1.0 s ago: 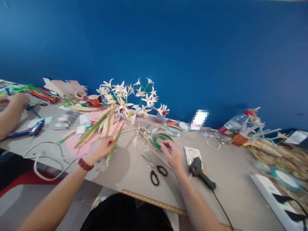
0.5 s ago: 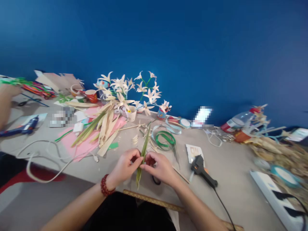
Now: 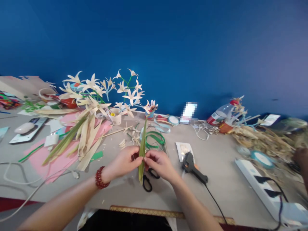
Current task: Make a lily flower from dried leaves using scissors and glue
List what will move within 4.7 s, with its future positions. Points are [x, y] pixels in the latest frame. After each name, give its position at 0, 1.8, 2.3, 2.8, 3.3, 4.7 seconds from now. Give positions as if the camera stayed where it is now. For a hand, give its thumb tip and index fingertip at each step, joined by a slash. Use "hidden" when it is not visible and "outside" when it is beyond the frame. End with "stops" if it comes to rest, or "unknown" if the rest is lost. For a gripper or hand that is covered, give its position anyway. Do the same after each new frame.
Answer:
long green dried leaf: [142, 151] hidden [100, 148] stops
thin dried leaf strip: hidden [172, 138] [145, 150] [148, 152] [149, 150] [154, 147]
right hand: [145, 158]/[147, 163] [170, 141]/[167, 144] [152, 150]/[146, 150] [153, 152]/[151, 151] [153, 149]/[154, 153] [157, 147]/[156, 150]

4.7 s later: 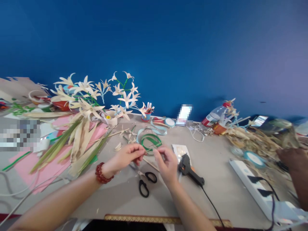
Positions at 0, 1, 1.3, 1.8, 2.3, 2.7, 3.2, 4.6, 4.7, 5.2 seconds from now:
thin dried leaf strip: [150, 151] [148, 156] [147, 161] [139, 166] [143, 165] [145, 154] [143, 157] stops
left hand: [146, 151]/[145, 156] [142, 153]/[146, 151] [142, 152]/[144, 154] [140, 156]/[146, 154] [141, 163]/[148, 153] [141, 154]/[145, 154] [143, 152]/[141, 155] [144, 155]/[141, 159] [144, 154]/[141, 159] [146, 157]/[142, 161]
right hand: [153, 151]/[152, 154] [148, 152]/[148, 157] [146, 153]/[147, 159] [146, 155]/[147, 160] [147, 153]/[149, 159] [147, 153]/[148, 155] [146, 155]/[146, 156] [147, 154]/[145, 153] [146, 154]/[147, 152] [147, 153]/[149, 151]

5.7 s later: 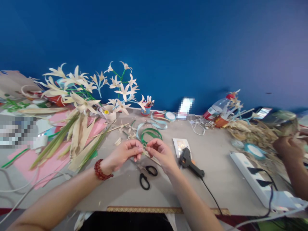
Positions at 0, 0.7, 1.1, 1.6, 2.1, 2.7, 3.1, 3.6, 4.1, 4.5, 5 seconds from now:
black-handled scissors: [143, 171] [146, 177] [161, 177] [165, 179] [166, 186] [171, 176] [156, 175] [151, 175] stops
thin dried leaf strip: [145, 151] [136, 159] [137, 167] [143, 171] [143, 172] [145, 175] [141, 173] [140, 162] [140, 156] [141, 152] [140, 153]
left hand: [144, 148]/[141, 151] [137, 155]/[133, 157] [135, 172]/[131, 174] [140, 182]/[134, 181] [140, 182]/[135, 181] [143, 186]/[138, 185] [142, 174]/[137, 173] [140, 162]/[137, 161] [140, 154]/[138, 157] [140, 152]/[137, 154] [138, 151]/[137, 153]
right hand: [148, 146]/[149, 146] [155, 181]/[155, 178] [167, 187]/[163, 183] [167, 188]/[170, 184] [175, 200]/[169, 191] [169, 184]/[175, 184] [163, 182]/[163, 174] [152, 151]/[147, 148] [143, 154]/[144, 156] [143, 149]/[142, 151] [142, 151]/[142, 154]

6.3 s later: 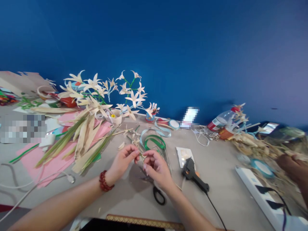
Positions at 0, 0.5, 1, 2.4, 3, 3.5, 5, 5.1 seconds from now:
thin dried leaf strip: [142, 156] [140, 155] [141, 154] [146, 159] [145, 161] [143, 166] [144, 163] [144, 162]
left hand: [140, 151]/[138, 154] [137, 147]/[135, 149] [135, 146]/[134, 149] [141, 159]/[143, 158] [142, 159]/[143, 162] [142, 157]/[142, 158] [142, 161]/[142, 162] [142, 160]/[142, 162]
right hand: [143, 166]/[144, 156] [145, 166]/[143, 157] [152, 164]/[152, 159] [149, 159]/[149, 164] [148, 161]/[149, 166] [144, 161]/[143, 166] [145, 161]/[148, 167] [145, 162]/[147, 163]

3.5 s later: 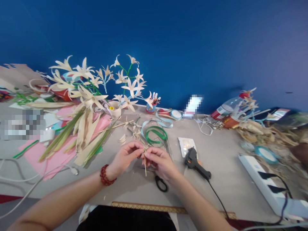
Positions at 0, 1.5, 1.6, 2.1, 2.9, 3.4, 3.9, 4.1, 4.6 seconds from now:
thin dried leaf strip: [145, 158] [145, 155] [145, 154] [145, 155] [132, 133] [140, 145] stops
left hand: [143, 150]/[143, 150] [143, 153]/[144, 154] [143, 152]/[143, 154] [145, 153]/[145, 154] [132, 134]/[131, 135] [139, 143]/[138, 144] [140, 145]/[139, 147] stops
right hand: [145, 153]/[144, 158] [147, 153]/[150, 159] [146, 154]/[149, 155] [147, 153]/[147, 152] [153, 144]/[152, 145] [174, 151]/[173, 154] [177, 152]/[177, 153] stops

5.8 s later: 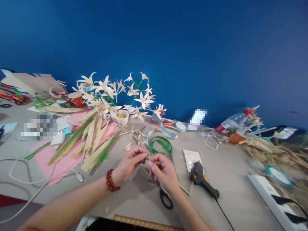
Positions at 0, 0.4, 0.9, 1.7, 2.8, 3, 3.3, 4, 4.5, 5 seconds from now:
left hand: [147, 155]/[145, 156] [146, 156]/[145, 156] [146, 156]/[146, 157] [147, 160]/[146, 160] [147, 156]/[147, 159] [148, 156]/[148, 161] [147, 156]/[149, 161] [147, 159]/[148, 164] [149, 161]/[152, 166] [149, 162]/[153, 166]
right hand: [150, 162]/[151, 165] [151, 164]/[153, 167] [151, 164]/[151, 166] [148, 165]/[148, 167] [147, 161]/[150, 164] [147, 160]/[150, 164] [147, 161]/[150, 164] [148, 163]/[150, 160] [151, 161]/[151, 158] [152, 160]/[152, 159]

